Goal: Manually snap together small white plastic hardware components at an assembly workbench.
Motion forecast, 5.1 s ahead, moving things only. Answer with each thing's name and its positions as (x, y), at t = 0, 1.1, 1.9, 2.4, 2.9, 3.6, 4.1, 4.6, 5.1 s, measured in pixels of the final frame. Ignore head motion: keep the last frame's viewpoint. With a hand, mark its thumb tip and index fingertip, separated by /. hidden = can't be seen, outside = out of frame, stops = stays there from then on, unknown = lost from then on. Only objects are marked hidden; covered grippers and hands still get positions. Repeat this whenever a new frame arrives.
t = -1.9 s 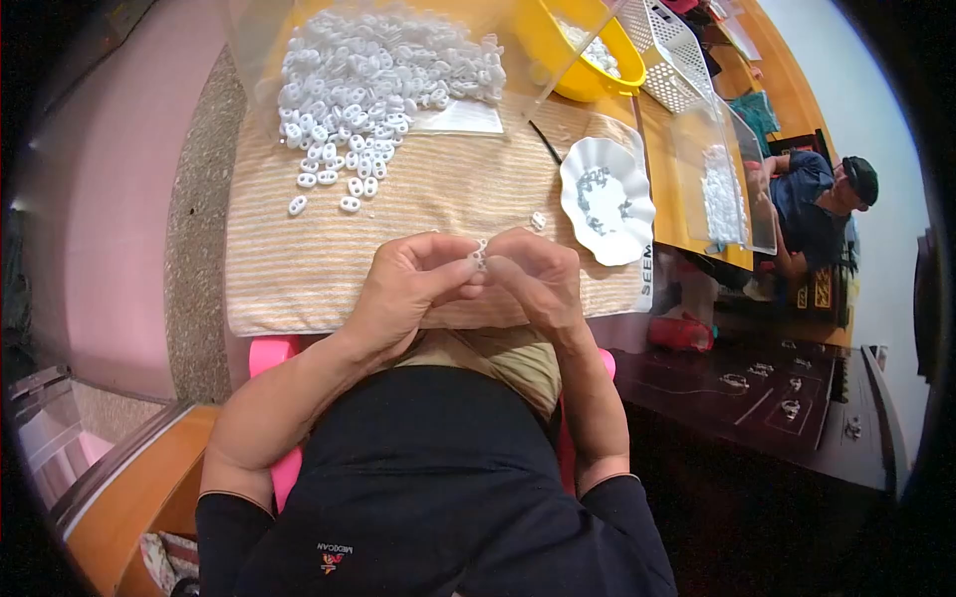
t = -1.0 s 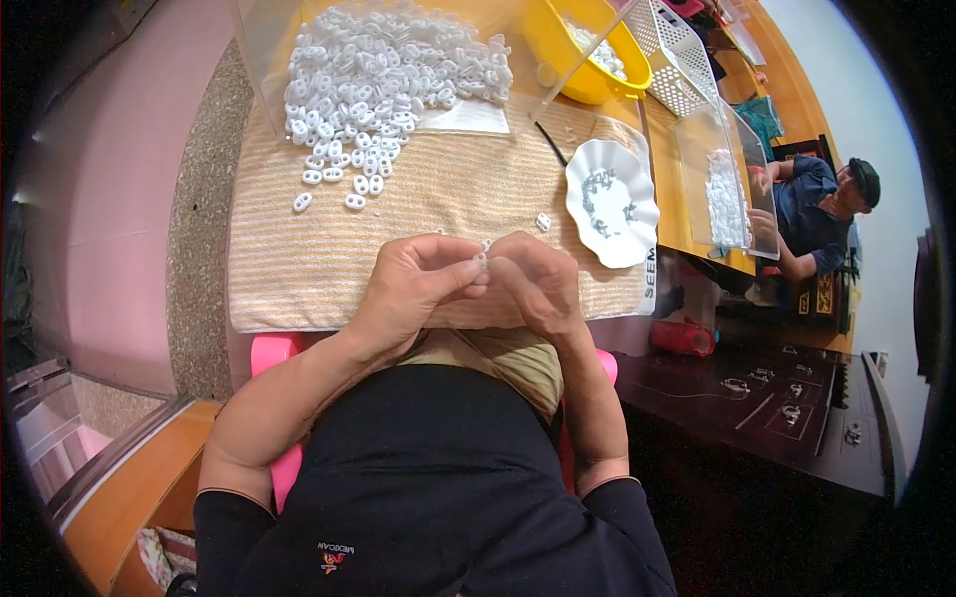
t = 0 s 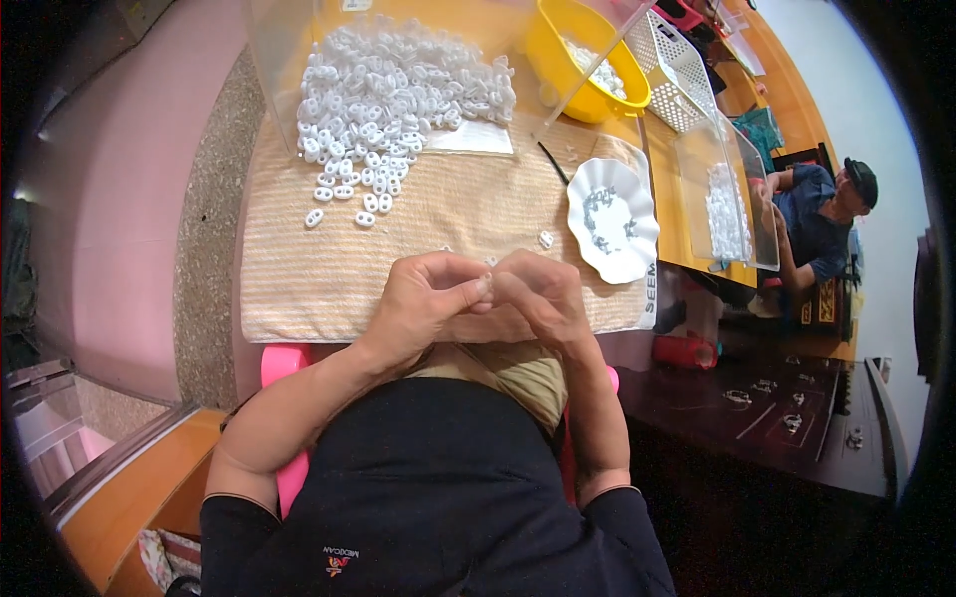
small white plastic insert: (490, 279) (471, 255) (471, 255) hidden hidden (466, 250) stops
white oval two-hole plastic shell: hidden hidden hidden (485, 152) (492, 175) (501, 210) (498, 242) (506, 237) (495, 248)
left hand: (483, 285)/(489, 274) (465, 259)/(468, 247) (465, 260)/(468, 248) unknown
right hand: (500, 278)/(494, 285) (466, 144)/(468, 133) (461, 141)/(463, 134) (467, 156)/(470, 146) (491, 187)/(487, 174) (507, 225)/(498, 199) (496, 255)/(491, 227) (505, 245)/(497, 226) (495, 258)/(487, 235)

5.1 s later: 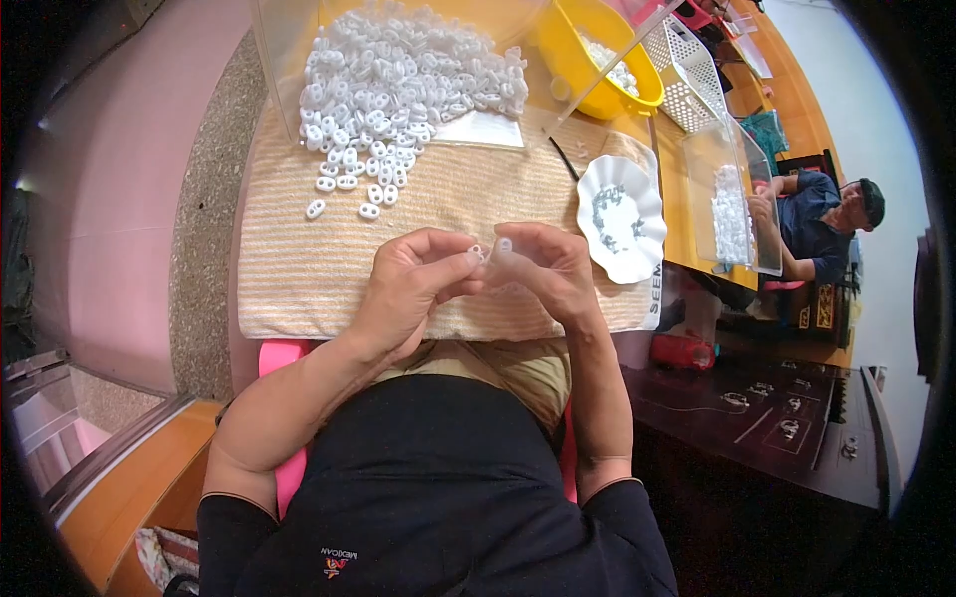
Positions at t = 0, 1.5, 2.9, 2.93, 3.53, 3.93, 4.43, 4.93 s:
small white plastic insert: (476, 252) (480, 260) (483, 263) (483, 263) (487, 261) (491, 264) (495, 270) (497, 275)
white oval two-hole plastic shell: (503, 246) (502, 254) (495, 262) (495, 262) (498, 261) (501, 264) (502, 270) (503, 276)
left hand: (471, 255)/(474, 246) (478, 262)/(480, 254) (482, 266)/(485, 259) (482, 266)/(485, 259) (482, 264)/(483, 258) (484, 267)/(485, 260) (488, 271)/(487, 266) (488, 275)/(479, 279)
right hand: (503, 256)/(495, 232) (505, 266)/(495, 238) (495, 277)/(486, 250) (495, 277)/(486, 250) (498, 277)/(488, 248) (502, 275)/(490, 249) (500, 284)/(488, 257) (500, 291)/(489, 268)

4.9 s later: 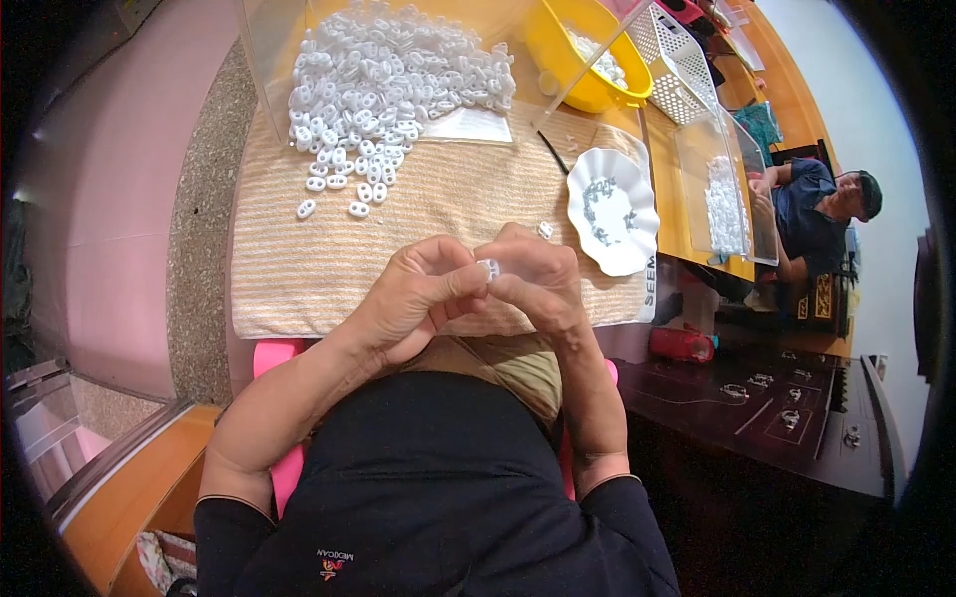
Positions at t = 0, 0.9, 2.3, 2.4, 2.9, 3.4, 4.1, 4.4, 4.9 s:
tiny metal spring: hidden hidden hidden hidden hidden hidden hidden (615, 238) (569, 247)
right hand: (490, 285)/(479, 262) (650, 129)/(649, 125) (540, 259)/(541, 255) (542, 254)/(535, 245) (495, 278)/(493, 274) (496, 285)/(498, 276) (626, 244)/(628, 228) (625, 240)/(621, 233) (603, 245)/(601, 236)

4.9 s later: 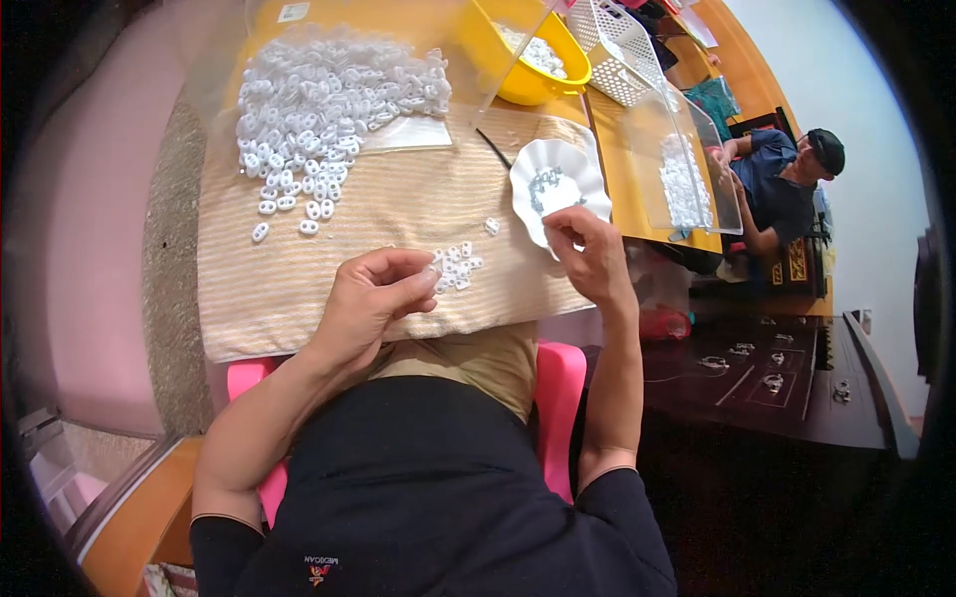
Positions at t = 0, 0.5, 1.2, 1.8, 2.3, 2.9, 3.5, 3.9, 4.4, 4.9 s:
small white plastic insert: (436, 269) (434, 269) (432, 271) (433, 271) (432, 272) (431, 273) (432, 276) (427, 259) (412, 246) (413, 245)
tiny metal spring: (519, 240) (449, 262) (441, 270) (443, 272) (441, 273) hidden hidden hidden hidden hidden
left hand: (427, 276)/(430, 262) (424, 274)/(431, 261) (427, 276)/(430, 264) (429, 277)/(433, 268) (430, 275)/(433, 268) (430, 277)/(433, 270) (429, 283)/(433, 270) (419, 266)/(422, 253) (403, 254)/(405, 240) (405, 252)/(409, 238)
right hand: (552, 234)/(549, 225) (456, 268)/(451, 262) (447, 274)/(441, 271) (449, 272)/(444, 266) (449, 272)/(443, 268) (445, 271)/(438, 275) (440, 274)/(436, 281) (459, 254)/(453, 255) (402, 130)/(397, 118) (412, 147)/(411, 137)

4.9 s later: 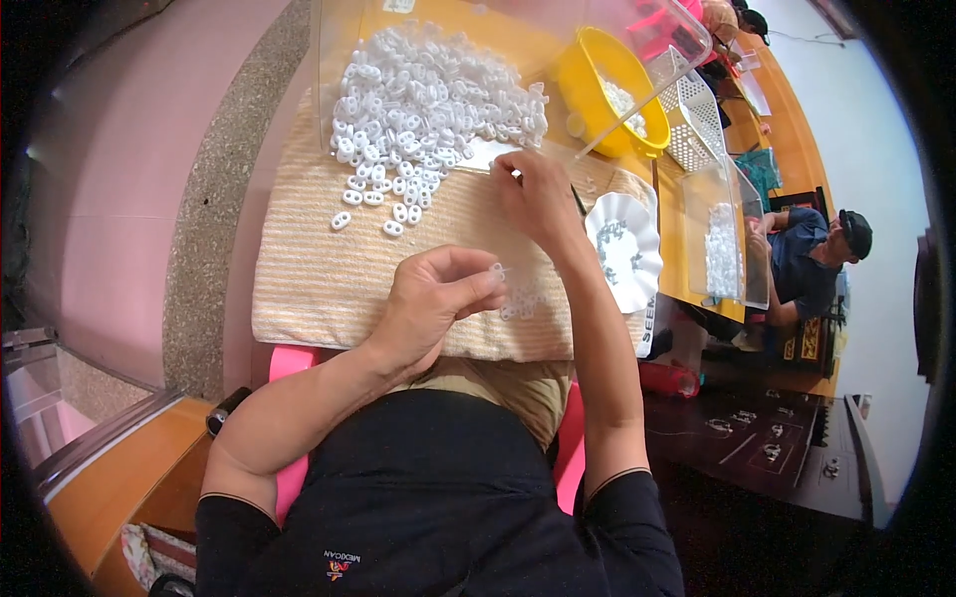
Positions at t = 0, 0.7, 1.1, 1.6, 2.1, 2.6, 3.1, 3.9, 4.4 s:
white oval two-hole plastic shell: (517, 175) (519, 240) (524, 243) (528, 248) (521, 260) (515, 268) (513, 273) (514, 268) (523, 255)
right hand: (500, 172)/(500, 162) (515, 249)/(514, 226) (520, 249)/(520, 225) (524, 254)/(518, 234) (518, 272)/(515, 244) (512, 283)/(509, 252) (512, 286)/(506, 256) (515, 279)/(509, 251) (528, 267)/(526, 249)

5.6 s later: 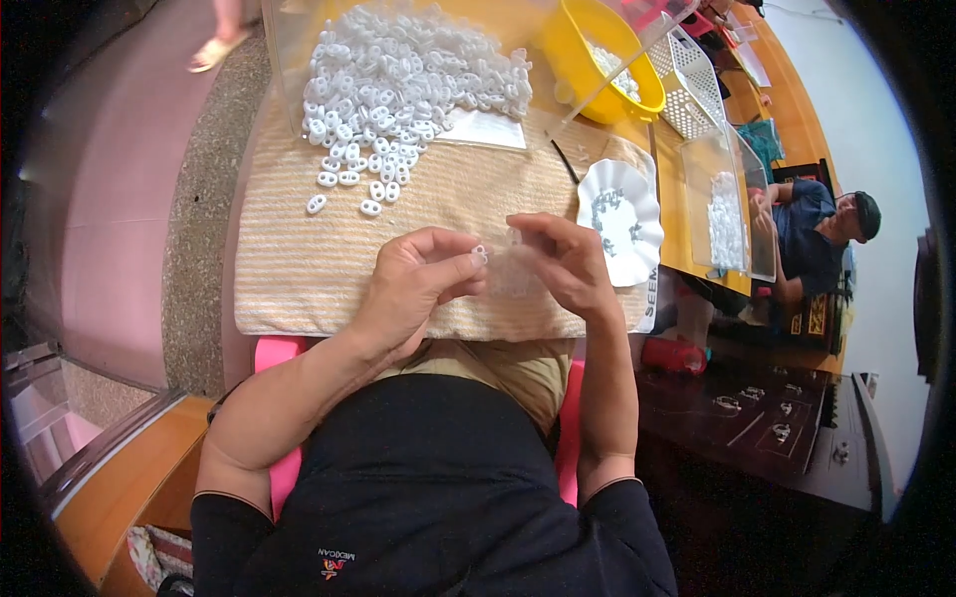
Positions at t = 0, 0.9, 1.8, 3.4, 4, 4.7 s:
small white plastic insert: (480, 252) (481, 257) hidden (488, 263) stops
white oval two-hole plastic shell: (515, 237) (502, 255) (505, 255) (497, 265) (498, 269) (499, 274)
right hand: (521, 254)/(510, 225) (502, 268)/(495, 238) (506, 268)/(497, 238) (498, 279)/(491, 250) stops

